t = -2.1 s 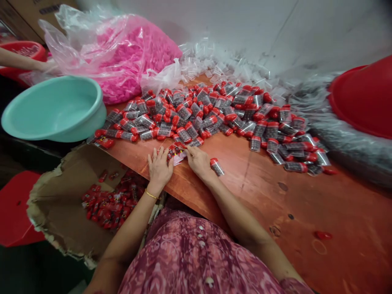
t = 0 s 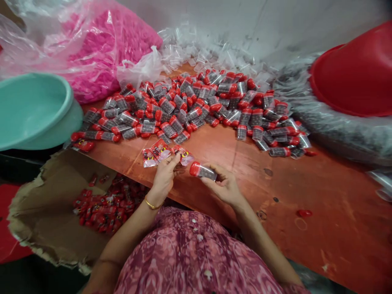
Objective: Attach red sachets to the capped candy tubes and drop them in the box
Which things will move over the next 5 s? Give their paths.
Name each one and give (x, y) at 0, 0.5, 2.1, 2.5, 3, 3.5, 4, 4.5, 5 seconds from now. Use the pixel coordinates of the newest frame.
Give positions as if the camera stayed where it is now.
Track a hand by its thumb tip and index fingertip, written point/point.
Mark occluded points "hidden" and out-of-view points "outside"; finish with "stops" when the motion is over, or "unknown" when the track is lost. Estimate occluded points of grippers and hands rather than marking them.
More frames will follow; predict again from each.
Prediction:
red-capped candy tube: hidden hidden (224, 140) (197, 158) (205, 166) stops
red-capped candy tube: hidden hidden (236, 136) (215, 150) (218, 153) stops
red printed sachet: hidden hidden hidden hidden hidden (165, 150) (167, 151) (139, 149) (172, 159)
left hand: (183, 154)/(181, 159) (190, 159)/(188, 160) unknown
right hand: (202, 177)/(199, 170) (197, 175)/(196, 169) (222, 144)/(228, 136) (195, 161)/(195, 156) (165, 150)/(167, 148) (174, 148)/(174, 150) (172, 148)/(172, 155) (164, 200)/(167, 193) (236, 155)/(235, 157)

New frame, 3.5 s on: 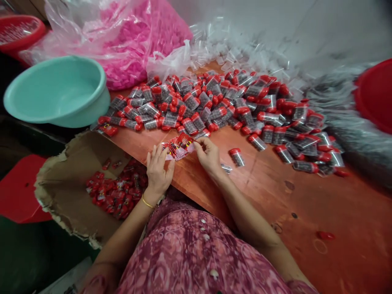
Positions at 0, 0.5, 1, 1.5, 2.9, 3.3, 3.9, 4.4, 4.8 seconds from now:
red printed sachet: (186, 144) (189, 145) (163, 138) (193, 153) (202, 159) (201, 159) (203, 164) (209, 167) (213, 171)
red-capped candy tube: hidden hidden hidden hidden hidden hidden (328, 168) (328, 170) (312, 175)
small red plastic piece: (341, 172) (341, 172) (341, 172) (341, 172) (341, 172) (341, 172) (350, 169) (346, 168) (352, 181)
left hand: (174, 161)/(170, 148) (192, 147)/(185, 159) (163, 141)/(161, 148) (192, 155)/(188, 156) (207, 158)/(199, 161) (204, 159)/(201, 162) (204, 166)/(203, 165) (215, 171)/(207, 170) (219, 176)/(212, 173)
right hand: (194, 143)/(194, 145) (195, 142)/(193, 149) (178, 192)/(181, 187) (258, 160)/(255, 162) (226, 173)/(231, 162) (282, 169)/(289, 166) (323, 169)/(334, 166) (312, 172)/(332, 166) (306, 180)/(321, 172)

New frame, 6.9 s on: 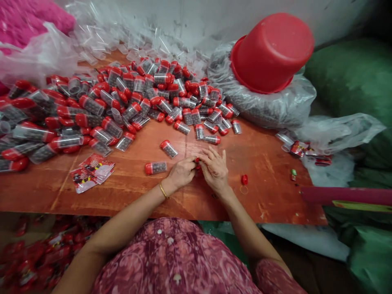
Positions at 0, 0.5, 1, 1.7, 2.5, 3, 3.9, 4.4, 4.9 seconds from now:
red printed sachet: hidden hidden (202, 162) (193, 162) (183, 162) (147, 168) (137, 173) (141, 175) (137, 178)
red-capped candy tube: (198, 165) (199, 167) (200, 171) hidden hidden (173, 182) (183, 170) (162, 191) (160, 190)
left hand: (193, 168)/(199, 171) (194, 168)/(201, 168) (194, 169)/(201, 169) (195, 171)/(201, 169) (179, 166)/(181, 169) (146, 164)/(149, 168) (138, 173)/(137, 176) (138, 173)/(141, 177) (138, 176)/(143, 182)
right hand: (202, 161)/(197, 157) (201, 163)/(196, 161) (219, 156)/(209, 148) (189, 151)/(188, 143) (189, 158)/(187, 163) (174, 173)/(171, 168) (178, 175)/(185, 173) (162, 195)/(161, 192) (159, 192)/(159, 190)

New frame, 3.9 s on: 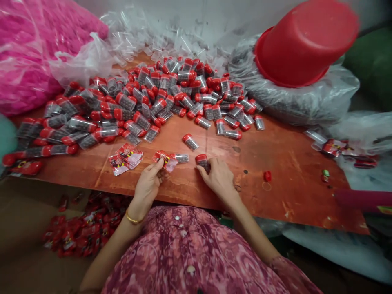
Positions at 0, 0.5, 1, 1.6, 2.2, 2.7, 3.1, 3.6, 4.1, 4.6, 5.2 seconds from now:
red-capped candy tube: (180, 158) (180, 158) (180, 158) (180, 158) (180, 158) (180, 158) (180, 158) (171, 161) stops
red printed sachet: (165, 160) (169, 161) (166, 163) (167, 157) (151, 152) (137, 174) hidden hidden hidden hidden hidden
red-capped candy tube: (203, 163) (190, 176) (187, 175) (185, 165) (168, 162) (139, 176) hidden hidden hidden hidden hidden
red printed sachet: hidden hidden hidden hidden hidden hidden hidden hidden (139, 147) (148, 155) (173, 140)
left hand: (167, 159)/(164, 163) (168, 159)/(169, 164) (169, 161)/(170, 169) (175, 163)/(170, 158) (167, 154)/(165, 158) (150, 180)/(154, 178) (87, 225)/(80, 226) (135, 158)/(136, 152) (145, 158)/(143, 146) (149, 160)/(148, 169) (155, 144)/(138, 128)
right hand: (199, 166)/(206, 166) (190, 179)/(189, 177) (186, 177)/(186, 176) (183, 167)/(182, 165) (174, 166)/(173, 163) (150, 180)/(163, 175) (187, 149)/(188, 143) (171, 165)/(169, 163) (143, 153)/(144, 157) (156, 157)/(157, 167) (179, 139)/(181, 152)

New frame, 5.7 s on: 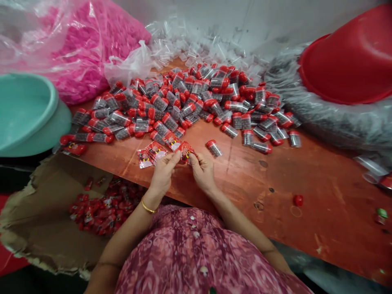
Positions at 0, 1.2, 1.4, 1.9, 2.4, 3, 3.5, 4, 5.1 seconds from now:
red-capped candy tube: hidden (201, 178) (199, 176) (193, 171) (185, 168) (179, 164) (93, 197) hidden hidden
red printed sachet: (186, 152) (184, 159) (184, 161) (179, 159) (175, 155) (174, 160) (94, 195) hidden hidden
left hand: (183, 153)/(186, 159) (185, 158)/(182, 161) (186, 160)/(182, 161) (192, 164)/(186, 163) (189, 160)/(185, 158) (185, 163)/(189, 167) (106, 193)/(101, 193) (164, 154)/(161, 146) (180, 143)/(177, 153)
right hand: (190, 155)/(190, 165) (203, 174)/(204, 184) (201, 173)/(202, 183) (199, 168)/(193, 174) (189, 166)/(184, 169) (185, 172)/(189, 176) (210, 151)/(211, 145) (175, 143)/(183, 143) (182, 143)/(186, 154)

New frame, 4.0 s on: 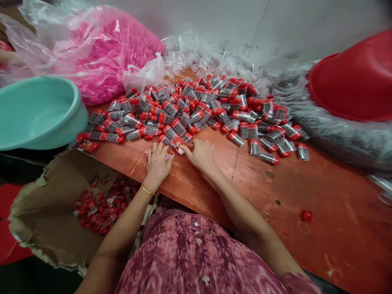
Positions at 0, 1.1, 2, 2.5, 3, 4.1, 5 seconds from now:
red-capped candy tube: hidden hidden (208, 164) (209, 182) (207, 185) (206, 170) (219, 170)
red printed sachet: (179, 146) (186, 145) (183, 154) (193, 160) (192, 162) (202, 146) (204, 151)
left hand: (172, 156)/(170, 149) (189, 148)/(185, 156) (185, 149)/(182, 156) (194, 156)/(189, 165) (193, 157)/(190, 165) (194, 163)/(192, 166) (201, 147)/(198, 150)
right hand: (183, 147)/(191, 148) (191, 147)/(194, 158) (209, 168)/(209, 163) (204, 186)/(204, 189) (203, 187)/(203, 191) (200, 173)/(198, 176) (217, 172)/(216, 175)

